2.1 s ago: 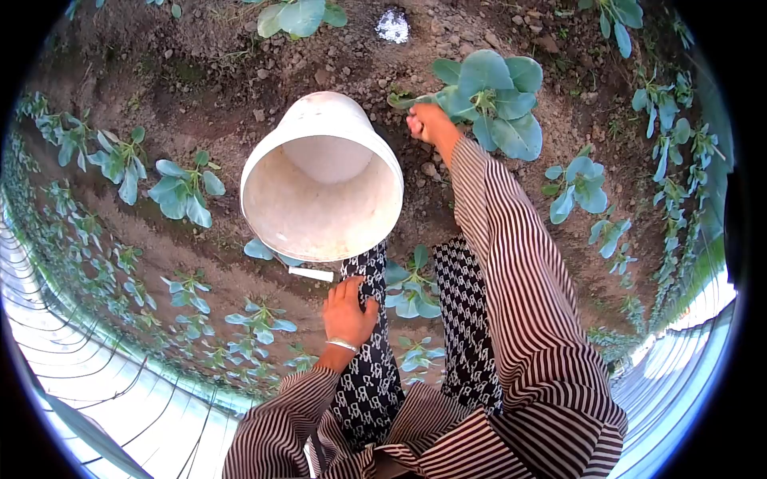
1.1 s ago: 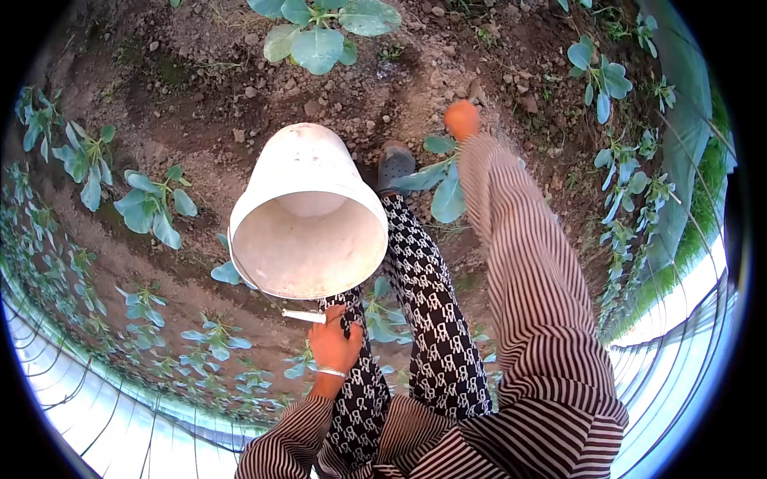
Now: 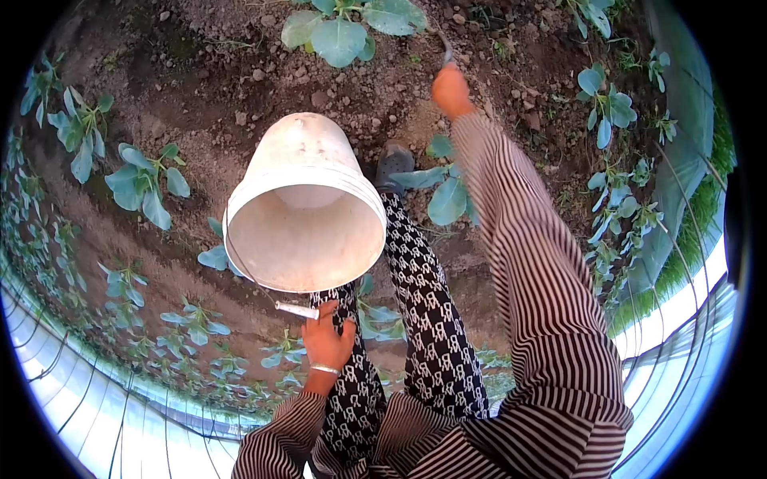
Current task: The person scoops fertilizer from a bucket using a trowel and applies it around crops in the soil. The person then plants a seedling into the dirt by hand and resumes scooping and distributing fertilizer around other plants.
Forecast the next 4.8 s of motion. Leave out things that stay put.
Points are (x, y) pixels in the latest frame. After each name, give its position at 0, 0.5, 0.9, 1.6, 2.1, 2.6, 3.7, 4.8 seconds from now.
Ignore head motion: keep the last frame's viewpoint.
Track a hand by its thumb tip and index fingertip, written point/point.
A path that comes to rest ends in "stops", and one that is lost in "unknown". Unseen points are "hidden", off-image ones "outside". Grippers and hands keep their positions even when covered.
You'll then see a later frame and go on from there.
white plastic bucket: (304, 206) (304, 206) (304, 206) (225, 237) (69, 279) hidden hidden hidden
metal scoop with gray handle: (445, 50) (411, 78) (462, 113) (565, 233) (557, 279) (538, 340) hidden hidden
left hand: (347, 323)/(335, 305) (351, 321)/(339, 305) (343, 310)/(328, 297) (150, 337)/(171, 365) unknown
right hand: (442, 75)/(451, 72) (425, 112)/(428, 91) (440, 138)/(455, 125) (567, 265)/(576, 232) (555, 329)/(561, 299) (508, 393)/(504, 395) unknown

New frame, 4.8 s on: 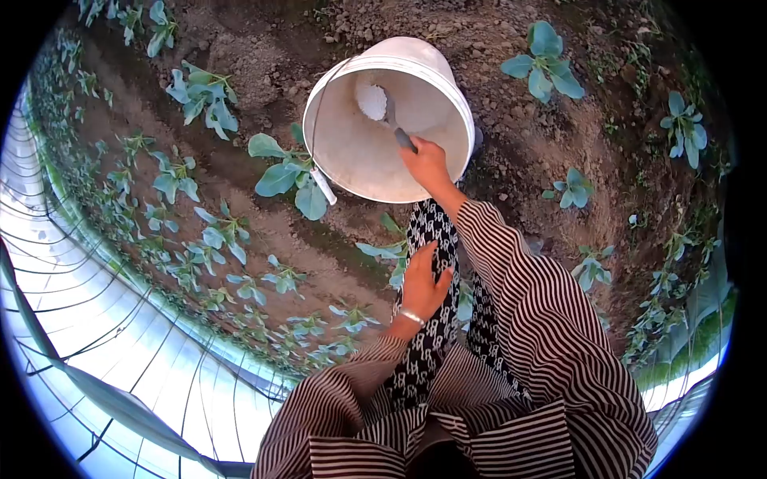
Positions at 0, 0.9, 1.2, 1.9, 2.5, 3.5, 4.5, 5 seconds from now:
metal scoop with gray handle: (386, 116) (552, 254) (578, 251) (576, 246) (554, 221) (577, 236) (576, 244) (538, 184)
left hand: (448, 269)/(433, 244) (480, 283)/(483, 256) (483, 283)/(486, 258) (481, 282)/(484, 259) (479, 279)/(478, 257) (480, 281)/(481, 261) (478, 279)/(478, 259) (475, 275)/(472, 253)
right hand: (402, 149)/(405, 144) (547, 286)/(546, 273) (567, 269)/(563, 262) (566, 261)/(562, 255) (546, 250)/(544, 240) (573, 246)/(569, 247) (573, 254)/(568, 253) (538, 192)/(535, 194)

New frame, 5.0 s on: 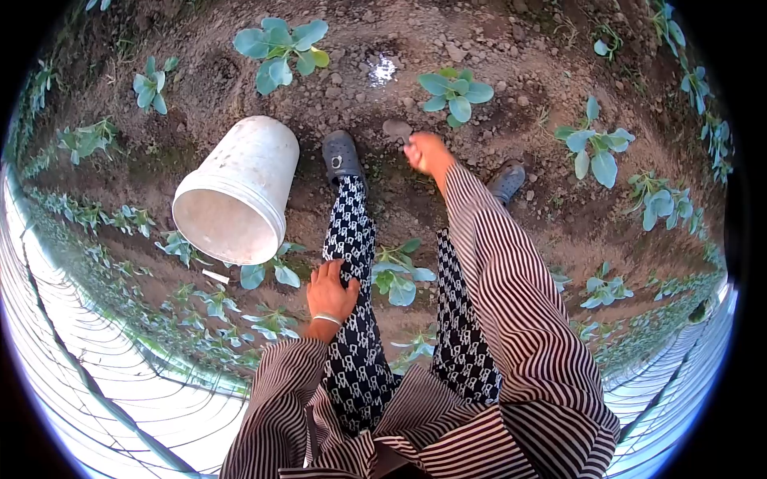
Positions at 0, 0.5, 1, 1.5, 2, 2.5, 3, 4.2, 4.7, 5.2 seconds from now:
white plastic bucket: (237, 192) (237, 192) (237, 192) (237, 192) (237, 192) (241, 204) (172, 193) (83, 187) (101, 185) (103, 182)
metal scoop with gray handle: (400, 133) (384, 101) (360, 92) (440, 40) (406, 70) (271, 92) (153, 99) (99, 190) (129, 172) (200, 108)
left hand: (351, 280)/(339, 261) (339, 280)/(328, 261) (338, 280)/(328, 261) (339, 282)/(329, 264) (276, 260)/(286, 261) (238, 253)/(248, 244) (160, 239)/(158, 234) (73, 225)/(74, 218) (83, 222)/(83, 216) (93, 219)/(96, 215)
right hand: (408, 139)/(408, 144) (401, 117)/(402, 120) (382, 97)/(374, 104) (439, 58)/(450, 47) (423, 106)/(421, 75) (307, 148)/(307, 100) (158, 144)/(175, 114) (104, 217)/(112, 213) (134, 215)/(141, 209) (200, 136)/(204, 137)

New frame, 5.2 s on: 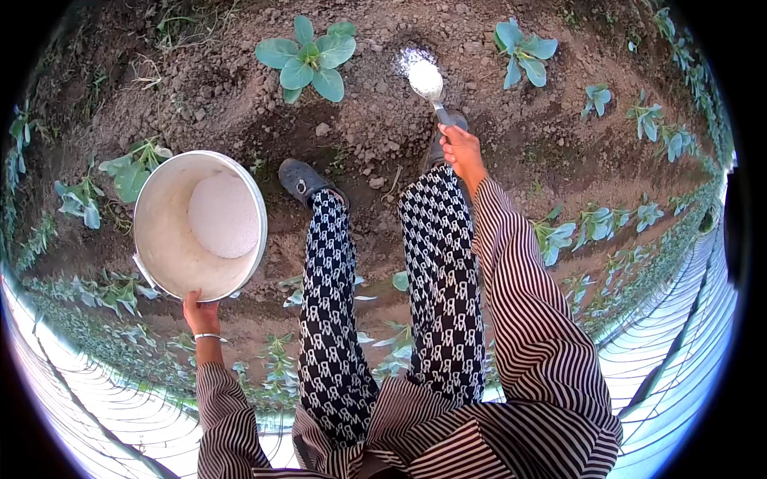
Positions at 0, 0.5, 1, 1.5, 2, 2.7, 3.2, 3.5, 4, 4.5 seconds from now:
white plastic bucket: (200, 225) (205, 233) (209, 234) (212, 233) (205, 227) (210, 224) (231, 246) (235, 251) (239, 247) (221, 245)
metal scoop with gray handle: (433, 93) (429, 96) (347, 120) (298, 158) (379, 119) (423, 109) (244, 165) (198, 151) (175, 155) (228, 69)
left hand: (196, 291)/(195, 283) (204, 289)/(204, 280) (209, 289)/(206, 285) (210, 288)/(209, 284) (200, 281)/(204, 278) (205, 277)/(207, 279) (237, 299)/(231, 295) (246, 303)/(243, 299) (253, 300)/(249, 298) (233, 297)/(230, 295)
right hand: (442, 127)/(441, 129) (438, 128)/(435, 128) (375, 161)/(377, 150) (316, 178)/(319, 185) (396, 114)/(396, 120) (439, 109)/(441, 116) (257, 164)/(261, 171) (207, 136)/(207, 148) (179, 144)/(178, 155) (241, 84)/(257, 78)

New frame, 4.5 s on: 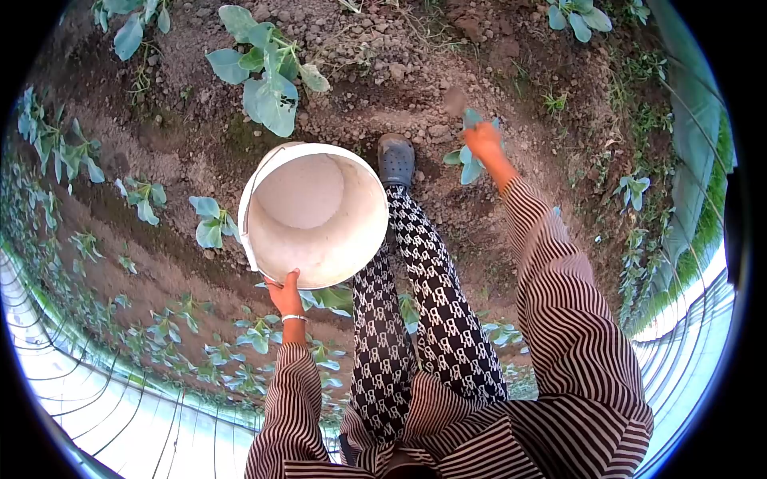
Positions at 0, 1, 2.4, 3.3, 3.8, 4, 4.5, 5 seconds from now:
white plastic bucket: (314, 214) (52, 361) hidden hidden hidden hidden hidden hidden
metal scoop with gray handle: (458, 108) (70, 218) hidden (46, 94) hidden hidden hidden hidden
left hand: (295, 271)/(275, 262) (67, 398)/(62, 384) unknown
right hand: (460, 131)/(467, 137) (92, 266)/(119, 252) unknown

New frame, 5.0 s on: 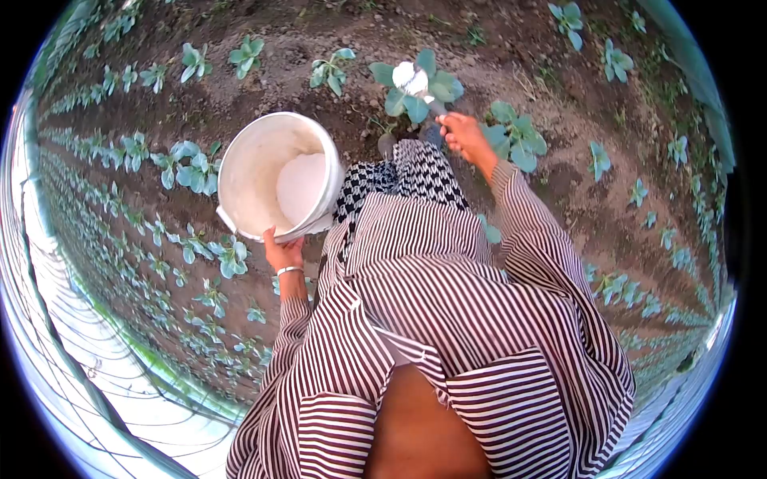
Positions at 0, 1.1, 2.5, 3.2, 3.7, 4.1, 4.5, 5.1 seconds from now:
white plastic bucket: (280, 177) (195, 138) (214, 129) (242, 129) (253, 127) (253, 137) (255, 130) (255, 130)
metal scoop with gray handle: (421, 91) (348, 101) (346, 73) (221, 103) (253, 116) hidden hidden hidden
wilted green seedling: (331, 71) (331, 71) (331, 71) (331, 71) (331, 71) (331, 71) (331, 71) (343, 80)
left hand: (269, 228)/(280, 227) (161, 169)/(170, 170) (184, 157)/(193, 158) (255, 147)/(256, 145) (262, 146)/(262, 149) (264, 164)/(266, 164) (274, 145)/(282, 146) (315, 71)/(316, 67)
right hand: (442, 119)/(440, 125) (348, 109)/(348, 113) (351, 90)/(349, 94) (232, 102)/(236, 106) (255, 122)/(261, 123) (231, 113)/(231, 113) (335, 57)/(342, 59) (342, 72)/(348, 76)

